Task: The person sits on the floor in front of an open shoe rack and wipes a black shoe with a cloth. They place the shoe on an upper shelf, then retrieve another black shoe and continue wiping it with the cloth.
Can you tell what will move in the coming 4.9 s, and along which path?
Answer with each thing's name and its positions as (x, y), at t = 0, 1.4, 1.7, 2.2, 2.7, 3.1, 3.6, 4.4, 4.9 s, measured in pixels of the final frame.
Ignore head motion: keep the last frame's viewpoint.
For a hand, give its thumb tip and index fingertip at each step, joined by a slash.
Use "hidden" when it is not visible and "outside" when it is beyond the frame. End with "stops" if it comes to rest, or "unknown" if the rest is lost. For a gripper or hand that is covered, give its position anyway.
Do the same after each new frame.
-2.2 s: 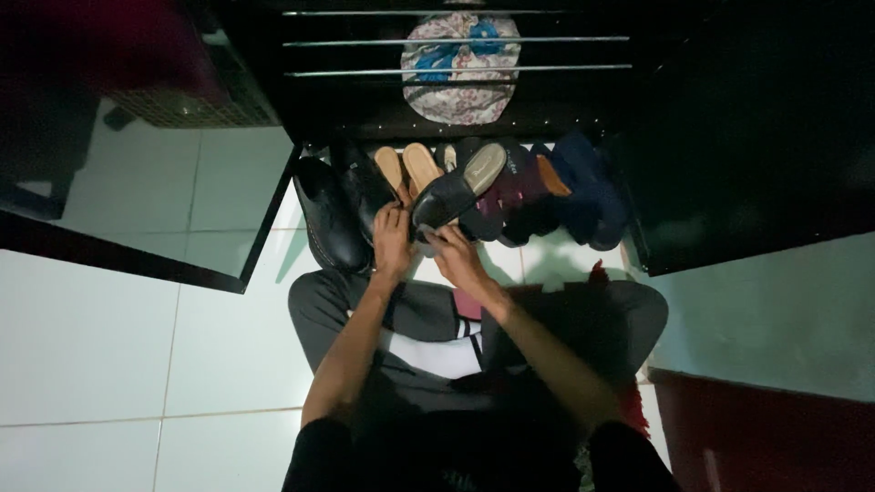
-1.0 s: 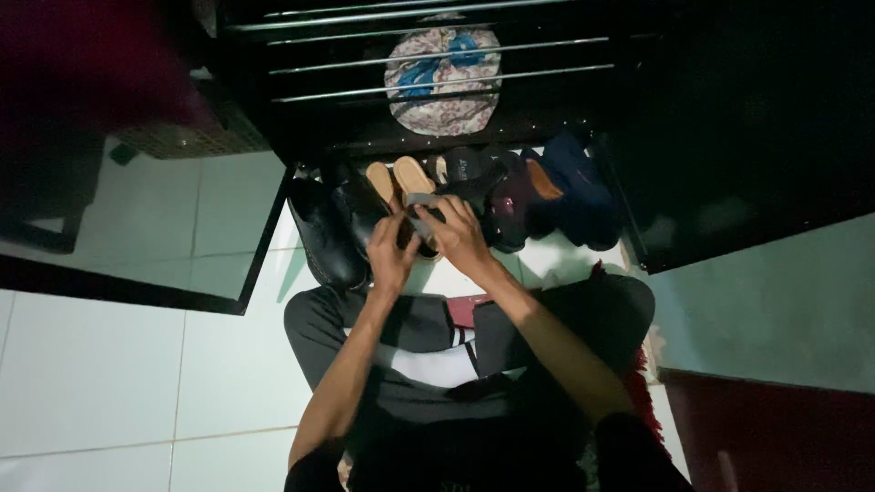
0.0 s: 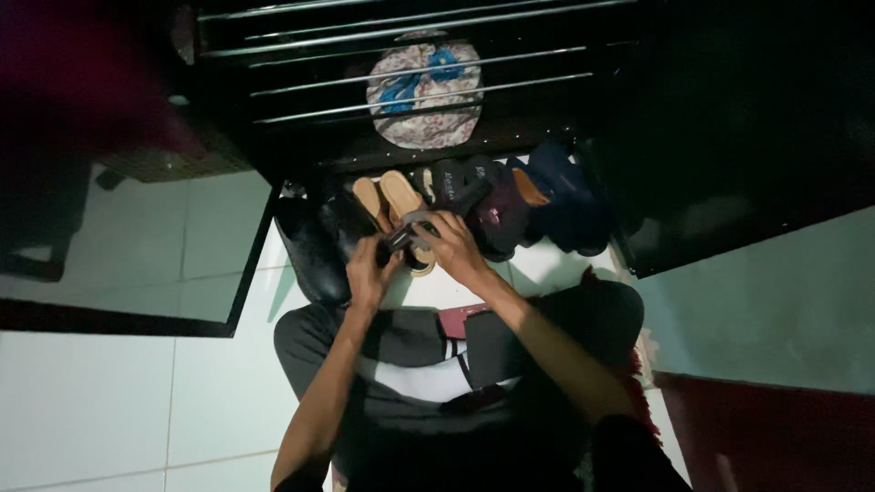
black slip-on shoe with beige insole: (435, 219) (442, 218) (433, 216) (438, 214) (448, 212) (456, 207) (437, 205) (419, 205) (417, 203)
small grey cloth: (418, 225) (406, 229) (426, 214) (486, 177) (496, 176) (482, 183) (485, 169) (445, 197) (456, 171)
left hand: (400, 253)/(386, 236) (412, 244)/(396, 224) (401, 250)/(385, 231) (407, 245)/(393, 227) (415, 238)/(402, 220) (425, 229)/(416, 205) (406, 228)/(389, 206) (392, 243)/(373, 207) (391, 238)/(370, 205)
right hand: (427, 238)/(415, 229) (420, 242)/(400, 233) (435, 226)/(424, 217) (488, 185)/(486, 172) (500, 192)/(502, 171) (488, 191)/(477, 187) (492, 178)/(486, 163) (452, 206)/(442, 200) (468, 169)/(460, 164)

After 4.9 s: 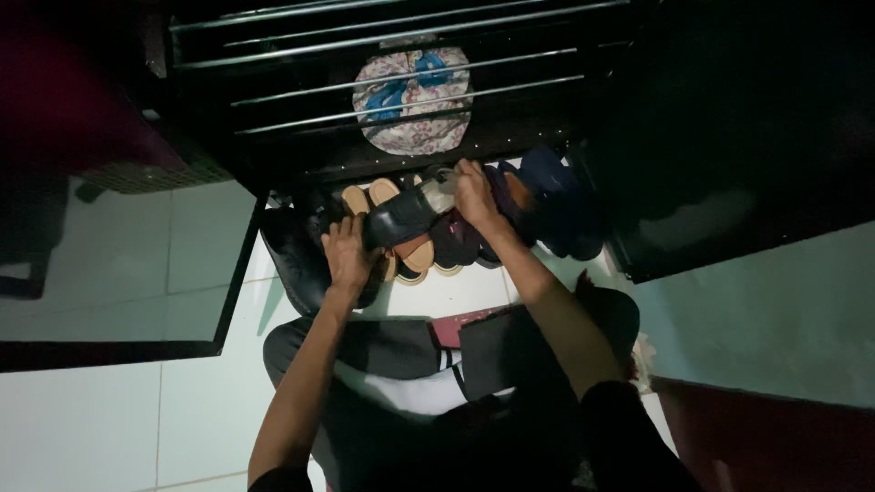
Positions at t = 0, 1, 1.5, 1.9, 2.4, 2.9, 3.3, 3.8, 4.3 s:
black slip-on shoe with beige insole: (407, 213) (414, 215) (413, 214) (414, 214) (415, 211) (418, 213) (416, 206) (401, 198) (393, 199)
small grey cloth: (447, 179) (433, 204) (395, 211) (419, 242) (412, 237) (440, 241) (401, 229) (438, 202) (428, 203)
left hand: (382, 250)/(360, 216) (387, 254)/(369, 218) (387, 256)/(368, 221) (385, 255)/(367, 220) (388, 257)/(368, 221) (400, 263)/(372, 225) (383, 224)/(367, 200) (384, 213)/(345, 192) (373, 204)/(333, 200)
right hand: (460, 177)/(451, 172) (434, 205)/(421, 193) (404, 233)/(398, 212) (423, 258)/(422, 251) (419, 254)/(409, 243) (450, 257)/(439, 237) (417, 249)/(399, 225) (444, 227)/(442, 205) (438, 227)/(430, 205)

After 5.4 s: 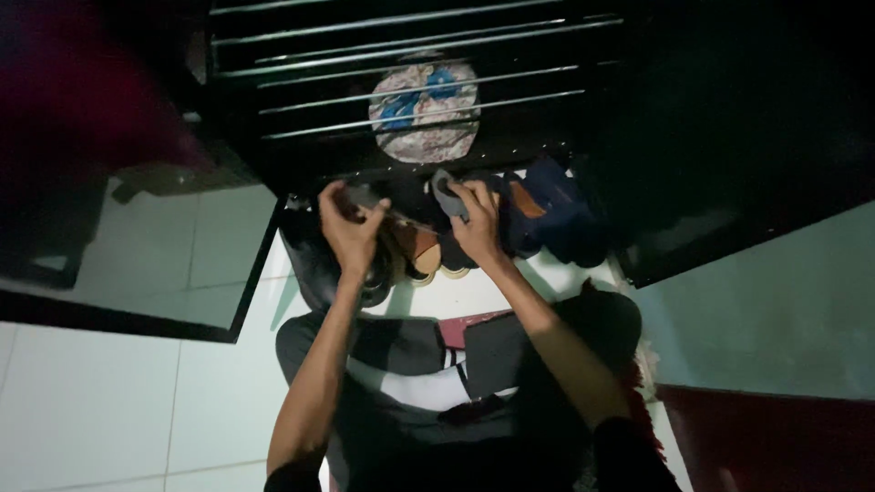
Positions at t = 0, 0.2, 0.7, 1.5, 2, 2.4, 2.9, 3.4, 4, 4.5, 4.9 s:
black slip-on shoe with beige insole: (405, 200) (410, 203) (414, 206) (426, 210) (391, 233) (376, 263) (390, 261) (446, 226) (442, 232) stops
small grey cloth: (447, 194) (406, 203) (421, 215) (412, 194) (419, 246) (380, 249) (427, 233) (515, 202) (461, 227) (483, 203) (475, 229)
left hand: (388, 199)/(342, 185) (391, 203)/(352, 181) (401, 213)/(364, 184) (429, 239)/(404, 180) (373, 261)/(355, 208) (363, 289)/(366, 251) (353, 290)/(358, 254) (413, 259)/(402, 217) (410, 268)/(405, 226) stops
right hand: (455, 214)/(448, 186) (418, 225)/(408, 201) (426, 231)/(421, 208) (419, 213)/(411, 191) (420, 265)/(418, 244) (393, 265)/(373, 244) (434, 240)/(418, 223) (514, 219)/(516, 188) (463, 241)/(452, 234) (490, 213)/(486, 202) (483, 249)/(474, 237)

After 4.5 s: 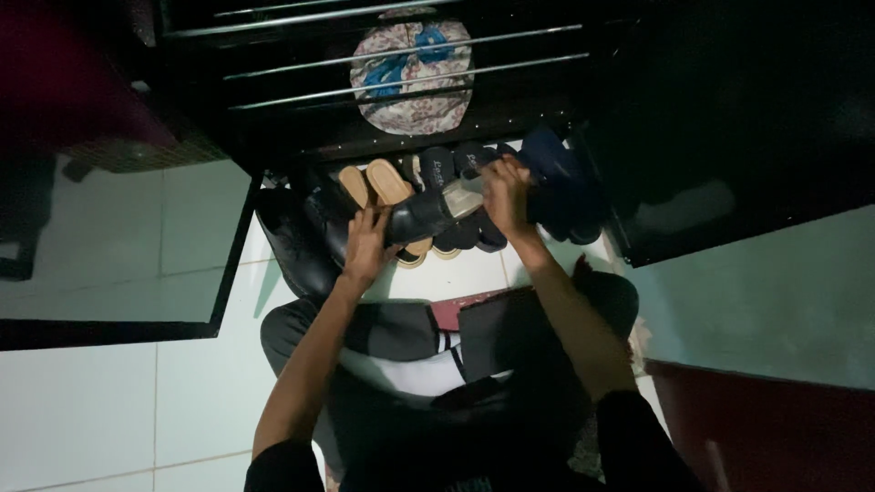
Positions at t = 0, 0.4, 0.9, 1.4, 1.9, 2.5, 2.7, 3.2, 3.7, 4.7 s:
small grey cloth: (477, 179) (467, 206) (496, 197) (450, 199) (488, 171) (473, 195) (441, 185) (439, 247) (440, 250) (421, 234)
left hand: (397, 249)/(390, 207) (398, 251)/(390, 207) (398, 250)/(388, 211) (395, 252)/(387, 211) (397, 253)/(387, 215) (388, 238)/(382, 217) (405, 257)/(394, 216) (374, 228)/(364, 226) (410, 267)/(389, 227) (408, 243)/(379, 257)
right hand: (484, 189)/(480, 178) (476, 226)/(466, 215) (495, 192)/(496, 196) (445, 206)/(440, 199) (496, 192)/(497, 167) (482, 197)/(476, 186) (451, 209)/(449, 193) (449, 264)/(439, 255) (449, 265)/(439, 249) (429, 241)/(417, 236)

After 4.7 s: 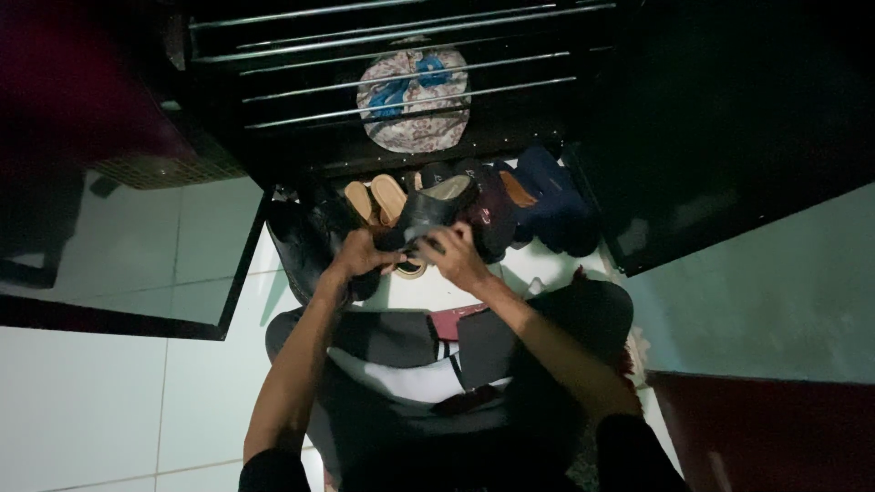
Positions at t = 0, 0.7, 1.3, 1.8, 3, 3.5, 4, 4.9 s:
small grey cloth: (421, 241) (476, 193) (402, 249) (412, 274) (472, 201) (408, 220) (481, 195) (457, 204)
left hand: (409, 248)/(382, 262) (405, 259)/(390, 234) (396, 266)/(382, 227) (391, 260)/(383, 220) (382, 246)/(392, 228) (383, 244)/(389, 231) (383, 246)/(392, 226) (390, 257)/(383, 219)
right hand: (429, 247)/(418, 242) (476, 213)/(479, 193) (412, 270)/(405, 252) (421, 282)/(420, 278) (475, 200)/(469, 192) (412, 225)/(411, 221) (486, 207)/(481, 195) (461, 202)/(459, 190)

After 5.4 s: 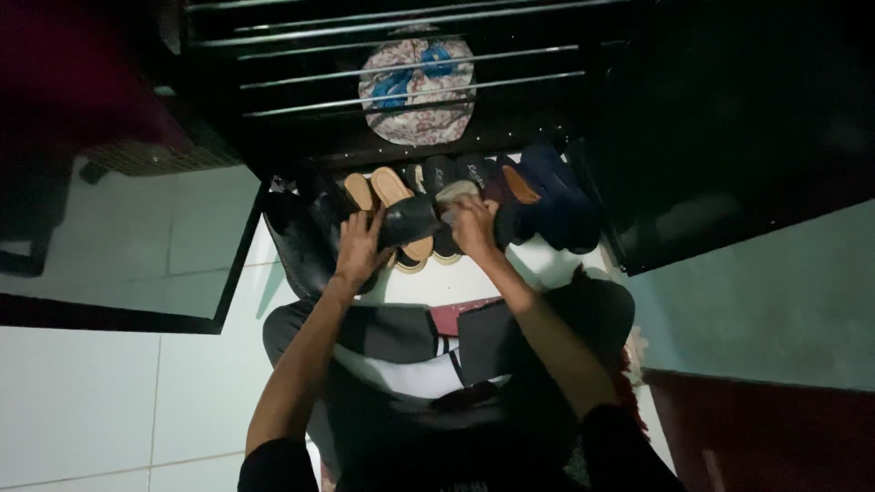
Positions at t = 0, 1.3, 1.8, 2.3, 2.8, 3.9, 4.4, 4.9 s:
black slip-on shoe with beige insole: (424, 215) (419, 213) (424, 215) (427, 209) (423, 209) (420, 182) (419, 190) (441, 179)
small grey cloth: (450, 210) (468, 182) (461, 204) (400, 216) (408, 228) (446, 199) (468, 190) (467, 184)
left hand: (389, 251)/(383, 209) (392, 251)/(382, 208) (394, 255)/(382, 212) (392, 252)/(382, 205) (389, 250)/(379, 204) (412, 204)/(378, 170) (412, 216)/(379, 190) (427, 181)/(400, 156)
right hand: (453, 222)/(449, 210) (474, 199)/(475, 172) (461, 209)/(450, 195) (403, 232)/(399, 222) (418, 245)/(408, 226) (451, 214)/(447, 187) (470, 215)/(465, 188) (471, 207)/(471, 171)

